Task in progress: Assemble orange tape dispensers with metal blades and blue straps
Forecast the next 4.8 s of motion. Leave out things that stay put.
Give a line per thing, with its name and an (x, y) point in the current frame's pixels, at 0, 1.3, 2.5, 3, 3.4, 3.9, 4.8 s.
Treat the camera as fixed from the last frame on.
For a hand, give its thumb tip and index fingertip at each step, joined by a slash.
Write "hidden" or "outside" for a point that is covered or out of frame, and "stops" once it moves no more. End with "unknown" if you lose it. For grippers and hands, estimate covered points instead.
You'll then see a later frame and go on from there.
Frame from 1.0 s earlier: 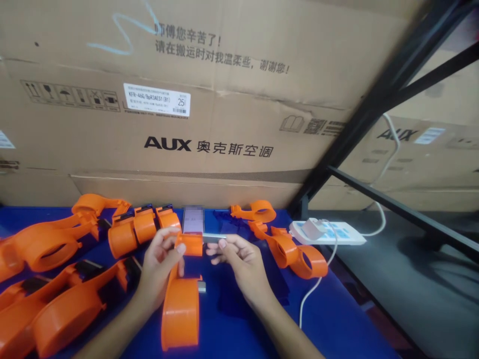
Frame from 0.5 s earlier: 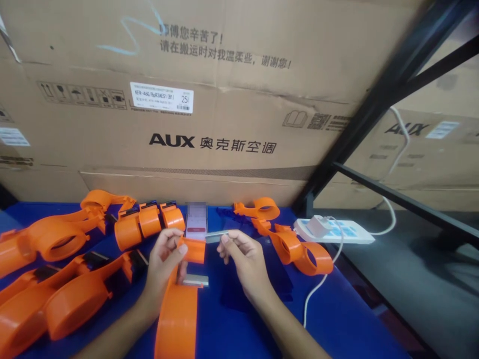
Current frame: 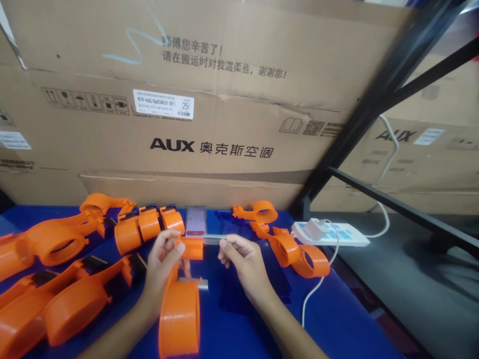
orange tape dispenser: (180, 301) (182, 296) (176, 290) (181, 295) (187, 288) (186, 290) (159, 274)
metal blade: (213, 240) (216, 235) (215, 238) (207, 240) (202, 232) (201, 235) (178, 219)
left hand: (183, 240)/(179, 233) (186, 238)/(183, 231) (184, 237)/(183, 228) (192, 242)/(189, 233) (189, 238)/(184, 228) (191, 241)/(186, 232) (166, 223)/(170, 219)
right hand: (220, 240)/(219, 249) (223, 234)/(224, 253) (220, 242)/(222, 259) (217, 245)/(213, 256) (224, 239)/(218, 232) (222, 242)/(213, 238) (195, 291)/(184, 269)

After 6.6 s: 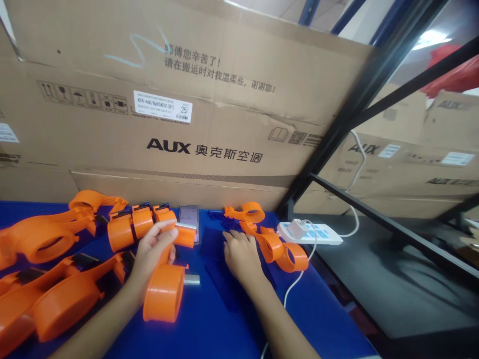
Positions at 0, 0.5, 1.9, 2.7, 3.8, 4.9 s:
orange tape dispenser: (165, 279) (166, 281) (154, 266) (184, 287) (177, 284) (183, 290)
metal blade: (186, 226) (187, 227) (170, 213) hidden hidden hidden
black plastic blade clip: hidden hidden hidden (196, 235) (188, 234) (183, 238)
left hand: (176, 229)/(175, 220) (179, 230)/(177, 221) (161, 217)/(160, 210) (190, 241)/(182, 225) (182, 235)/(179, 225) (189, 240)/(187, 234)
right hand: (228, 241)/(224, 234) (232, 239)/(221, 229) (176, 280)/(175, 260) (208, 242)/(206, 232) (227, 241)/(227, 236) (208, 243)/(203, 237)

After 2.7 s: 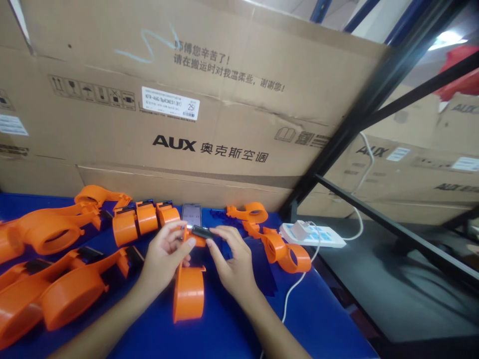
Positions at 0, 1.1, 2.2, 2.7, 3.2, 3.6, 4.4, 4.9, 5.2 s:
black plastic blade clip: (201, 232) (192, 232) (187, 235) (188, 236) (188, 235) (190, 236) (188, 236) stops
small blue plastic piece: hidden hidden (215, 241) (215, 233) (214, 237) (209, 241) (202, 255) (199, 240) (199, 243)
left hand: (194, 238)/(186, 223) (187, 232)/(183, 223) (193, 237)/(191, 231) (194, 238)/(192, 232) (195, 240)/(193, 233) (196, 243)/(193, 232) (196, 243)/(191, 233) (193, 240)/(189, 234) (193, 239)/(190, 233)
right hand: (212, 240)/(210, 230) (230, 239)/(230, 235) (212, 241)/(207, 235) (212, 234)/(211, 241) (210, 236)/(205, 236) (210, 242)/(206, 222) (202, 247)/(204, 248) (206, 247)/(199, 244) (206, 249)/(199, 248)

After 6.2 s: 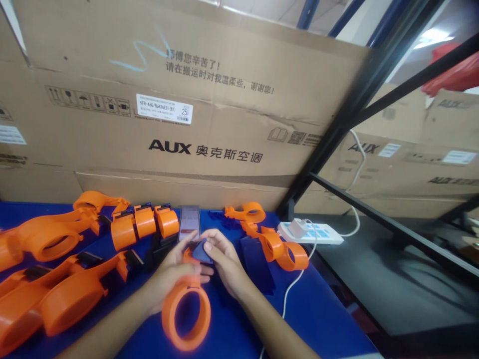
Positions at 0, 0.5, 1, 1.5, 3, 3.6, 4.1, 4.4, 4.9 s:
orange tape dispenser: (187, 301) (186, 303) (178, 273) (179, 280) (202, 264) (203, 261) (191, 235) stops
small blue plastic piece: (202, 252) (197, 248) (177, 230) (178, 233) hidden hidden hidden hidden hidden
blue plastic strap: hidden hidden (227, 280) (227, 280) (206, 239) (206, 238) (193, 251) stops
left hand: (203, 263)/(196, 231) (201, 251)/(204, 236) (176, 227)/(186, 225) (178, 230)/(189, 227) (182, 237)/(184, 220) (180, 238)/(179, 222) (180, 235)/(175, 225) (181, 238)/(173, 228) (180, 235)/(171, 228)
right hand: (205, 243)/(203, 237) (201, 244)/(212, 246) (219, 239)/(220, 232) (212, 243)/(209, 242) (211, 245)/(208, 232) (209, 246)/(209, 227) (195, 266)/(200, 238) (196, 263)/(202, 237) (196, 263)/(202, 234)

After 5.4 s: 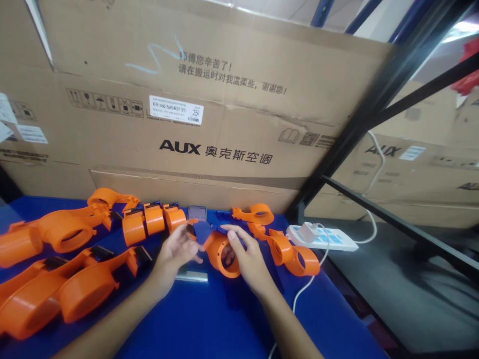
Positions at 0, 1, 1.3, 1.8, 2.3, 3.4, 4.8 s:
orange tape dispenser: (219, 250) (220, 236) (222, 235) (220, 236) (220, 236) (158, 315) (131, 322)
black plastic blade clip: hidden (194, 209) (198, 205) (195, 207) (194, 208) hidden (142, 295)
blue plastic strap: (207, 232) (212, 218) (214, 218) (211, 218) (210, 218) hidden hidden
orange tape dispenser: (109, 198) (109, 198) (109, 198) (109, 198) (109, 198) (105, 167) (271, 219)
orange tape dispenser: (77, 214) (77, 214) (77, 214) (77, 214) (76, 214) (36, 202) (218, 246)
left hand: (197, 244)/(197, 223) (202, 243)/(202, 231) (175, 240)/(175, 212) (93, 203)/(83, 200) (98, 200)/(90, 201) (90, 168)/(68, 176) (239, 209)/(217, 225)
right hand: (227, 231)/(221, 228) (239, 222)/(221, 226) (240, 222)/(224, 226) (238, 223)/(221, 228) (235, 224)/(223, 229) (175, 298)/(177, 308) (301, 220)/(293, 216)

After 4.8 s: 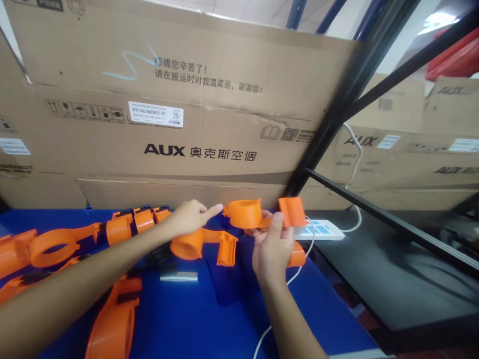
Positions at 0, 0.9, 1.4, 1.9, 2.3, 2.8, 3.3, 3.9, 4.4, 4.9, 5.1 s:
orange tape dispenser: (115, 321) (115, 321) (115, 321) (88, 330) (78, 322) (94, 293) stops
black plastic blade clip: (129, 297) (129, 297) (129, 297) (130, 274) (122, 267) (133, 255) stops
orange tape dispenser: (256, 214) (244, 225) (223, 240) (224, 242) (219, 249) (197, 260) (179, 282) (162, 280) (163, 275) (164, 276) (168, 277)
orange tape dispenser: (198, 243) (205, 229) stops
metal blade: hidden hidden hidden (175, 271) (175, 271) (175, 271) (175, 271) (175, 271) (175, 271) (189, 263) (193, 234)
left hand: (222, 207)/(202, 224) (216, 210)/(214, 214) (196, 234)/(202, 221) (150, 281)/(146, 265) (147, 277)/(151, 261) (180, 239)/(193, 229) (173, 238)/(185, 248) (156, 237)/(162, 260) (158, 232)/(164, 257) (162, 232)/(167, 255) (166, 235)/(171, 255)
right hand: (278, 212)/(273, 209) (272, 214)/(257, 210) (240, 218)/(227, 215) (242, 219)/(226, 217) (233, 221)/(218, 221) (207, 230)/(195, 250) (189, 245)/(184, 281) (190, 274)/(189, 276) (200, 266)/(199, 268) (203, 254)/(202, 256) (211, 234)/(212, 233)

